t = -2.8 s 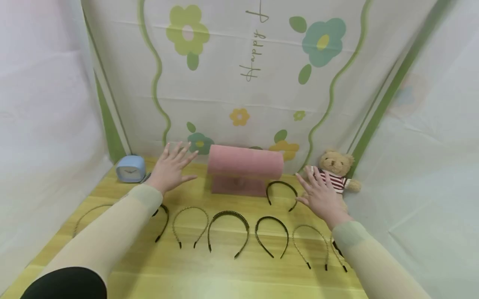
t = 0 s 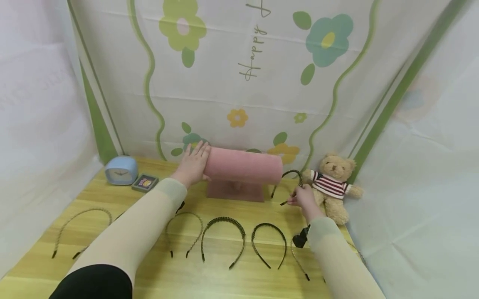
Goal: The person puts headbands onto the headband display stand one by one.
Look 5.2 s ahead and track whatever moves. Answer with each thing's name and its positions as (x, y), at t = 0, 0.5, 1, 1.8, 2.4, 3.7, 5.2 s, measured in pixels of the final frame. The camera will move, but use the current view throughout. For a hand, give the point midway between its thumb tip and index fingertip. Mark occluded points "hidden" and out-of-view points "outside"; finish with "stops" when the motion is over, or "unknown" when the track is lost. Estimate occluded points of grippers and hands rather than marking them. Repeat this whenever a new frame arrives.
dark toothed headband: (287, 185) (300, 170) (306, 179) (296, 179) (288, 174) (255, 169) (242, 167)
right hand: (298, 188) (302, 178) (305, 177) (303, 171) (297, 163) (257, 154) (242, 161)

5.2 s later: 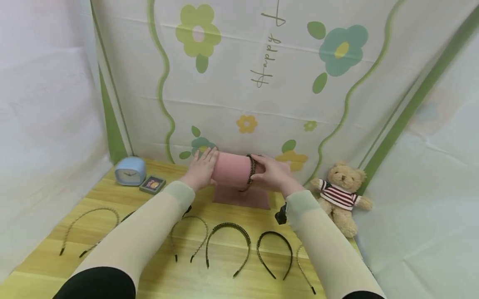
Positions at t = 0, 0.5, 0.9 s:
dark toothed headband: (250, 173) (240, 172) (241, 171)
right hand: (251, 166) (241, 163) (272, 165)

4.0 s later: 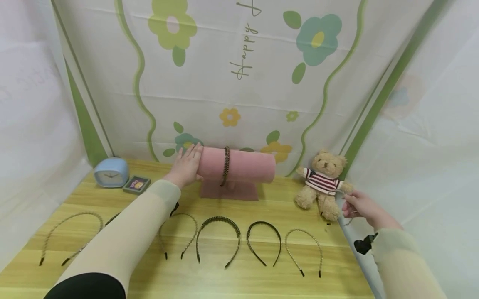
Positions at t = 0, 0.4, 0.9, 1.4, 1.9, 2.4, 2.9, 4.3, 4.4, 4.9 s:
thin beige braided headband: (340, 208) (318, 190) (294, 179) (279, 172) (274, 170) (269, 169) (268, 169) (263, 169) (261, 169) (250, 169)
right hand: (345, 199) (323, 177) (301, 167) (286, 159) (279, 156) (274, 154) (268, 157) (262, 165) (261, 165) (248, 164)

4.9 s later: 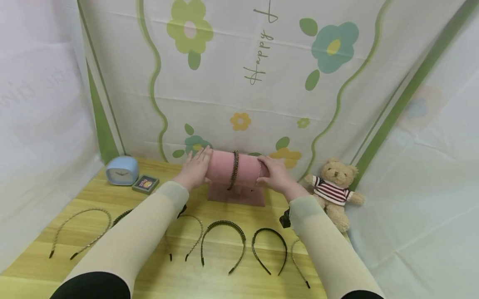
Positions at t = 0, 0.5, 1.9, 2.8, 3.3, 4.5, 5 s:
thin beige braided headband: (259, 174) (247, 172) (239, 171) stops
thin beige braided headband: (308, 261) (308, 261) (308, 261) (308, 261) (310, 260) (312, 256) (314, 234)
right hand: (257, 169) (245, 167) (239, 164) (299, 200) (307, 240) (318, 237) (325, 215)

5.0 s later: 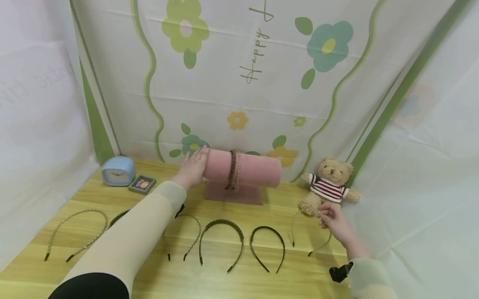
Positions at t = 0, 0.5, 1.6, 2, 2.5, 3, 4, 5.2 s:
thin beige braided headband: (311, 231) (313, 217) (296, 183) (287, 176) (279, 173) (272, 173) (270, 173) (250, 172)
right hand: (322, 213) (314, 198) (299, 168) (291, 162) (282, 160) (273, 158) (271, 163) (251, 163)

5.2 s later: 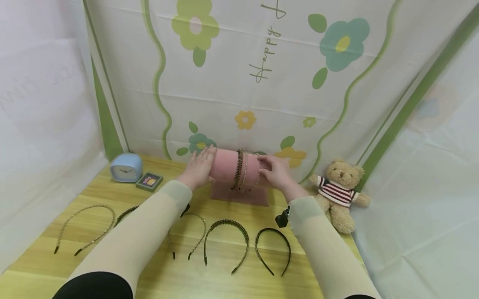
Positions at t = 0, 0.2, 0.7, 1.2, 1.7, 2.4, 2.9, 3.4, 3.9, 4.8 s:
thin beige braided headband: (257, 173) (255, 173) (249, 172) stops
slim black headband: (273, 249) (273, 249) (273, 249) (273, 249) (273, 249) (273, 249) (273, 248) (279, 244) (287, 233) (305, 199)
right hand: (258, 164) (255, 164) (250, 163) (248, 162) (262, 165) (275, 216) (274, 232) (279, 227) (289, 215) (305, 187)

